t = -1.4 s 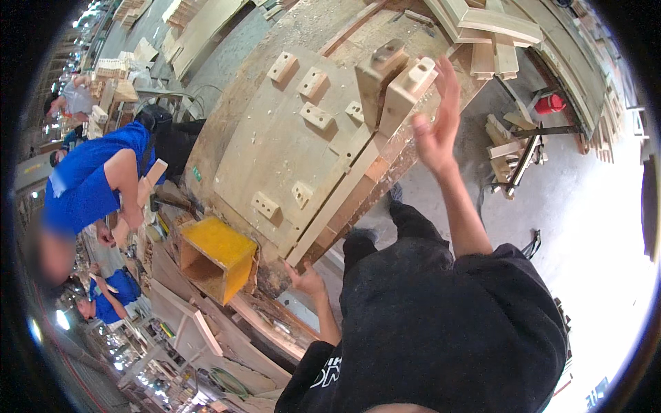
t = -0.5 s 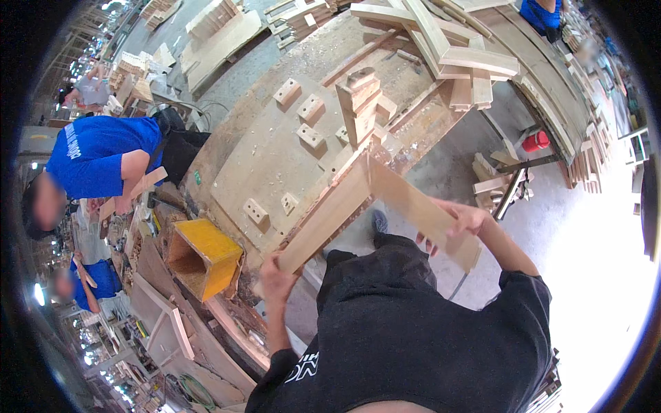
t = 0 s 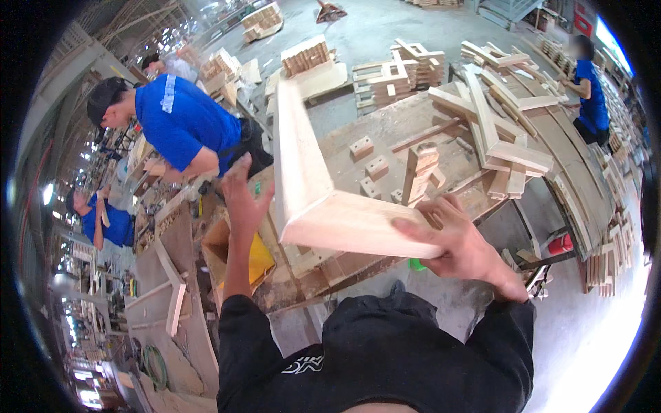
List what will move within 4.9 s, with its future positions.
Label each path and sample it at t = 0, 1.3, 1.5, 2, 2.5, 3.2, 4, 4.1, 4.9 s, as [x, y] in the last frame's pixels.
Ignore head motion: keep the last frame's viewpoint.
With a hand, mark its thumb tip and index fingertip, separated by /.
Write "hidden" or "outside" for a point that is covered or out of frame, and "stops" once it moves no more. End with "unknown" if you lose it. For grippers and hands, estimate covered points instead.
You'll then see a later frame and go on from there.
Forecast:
L-shaped wooden frame piece: [310, 206] [500, 155] [496, 151] [503, 150] [490, 145] stops
L-shaped wooden frame piece: [178, 284] [178, 284] [178, 284] [178, 284] [178, 284] [178, 284] [171, 269] [173, 261] [382, 243]
left hand: [268, 183]/[246, 158] [340, 259]/[333, 234] [338, 262]/[331, 237] [346, 256]/[337, 232] [347, 261]/[337, 246] [282, 326]/[279, 324] [200, 327]/[180, 331] [184, 313]/[159, 316] [343, 277]/[330, 266]
right hand: [426, 260]/[394, 227] [528, 152]/[544, 165] [502, 166]/[523, 169] [519, 159]/[539, 154] [426, 153]/[425, 147] [182, 312]/[168, 296] [117, 275]/[114, 256] [111, 262]/[107, 240] [399, 239]/[421, 201]

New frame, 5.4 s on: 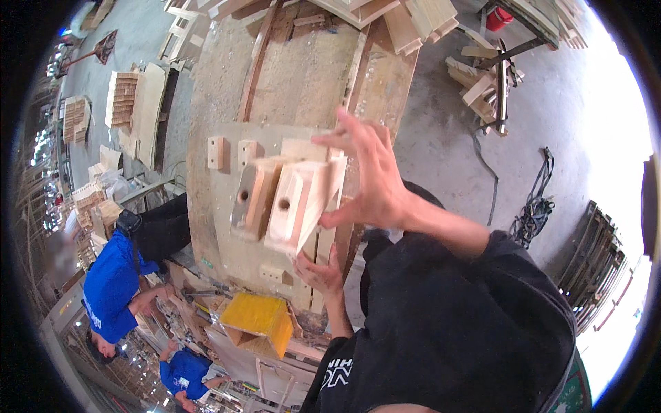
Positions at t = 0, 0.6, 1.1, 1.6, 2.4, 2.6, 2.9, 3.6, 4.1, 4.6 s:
L-shaped wooden frame piece: [323, 191] [315, 213] [329, 211] [331, 193] [330, 212] [361, 199] [329, 191] [339, 179] [329, 208] [348, 198]
left hand: [334, 246]/[296, 251] [332, 254]/[301, 256] [335, 246]/[304, 246] [338, 238]/[306, 238] [338, 252]/[302, 251] [338, 240]/[311, 237] [339, 236]/[309, 236] [328, 285]/[317, 294] [341, 274]/[309, 276] [352, 280]/[328, 282]
right hand: [325, 217]/[342, 113] [324, 230]/[327, 163] [301, 232]/[298, 157] [306, 199]/[327, 134] [324, 231]/[332, 165] [330, 209]/[348, 145] [318, 186]/[321, 157] [319, 172]/[344, 132] [461, 126]/[353, 98] [461, 227]/[413, 192]

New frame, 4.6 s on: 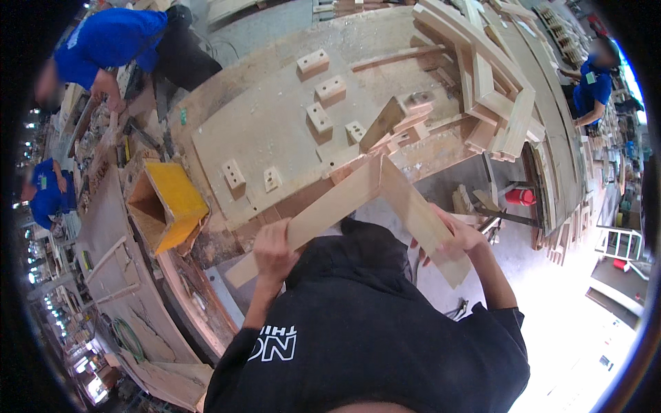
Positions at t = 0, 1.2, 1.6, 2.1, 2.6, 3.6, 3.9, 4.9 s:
L-shaped wooden frame piece: [377, 176] [476, 82] [486, 72] [506, 81] [493, 92] stops
left hand: [303, 238]/[289, 219] [293, 195]/[281, 174] [291, 197]/[276, 176] [304, 194]/[288, 173] [265, 167]/[243, 155] [286, 157]/[269, 152] [287, 166]/[275, 162] [286, 166]/[273, 164]
right hand: [441, 251]/[415, 212] [513, 127]/[507, 101] [508, 115]/[523, 85] [521, 105]/[528, 81] [491, 69]/outside [351, 98]/[335, 72] [349, 96]/[340, 69] [357, 93]/[350, 60]

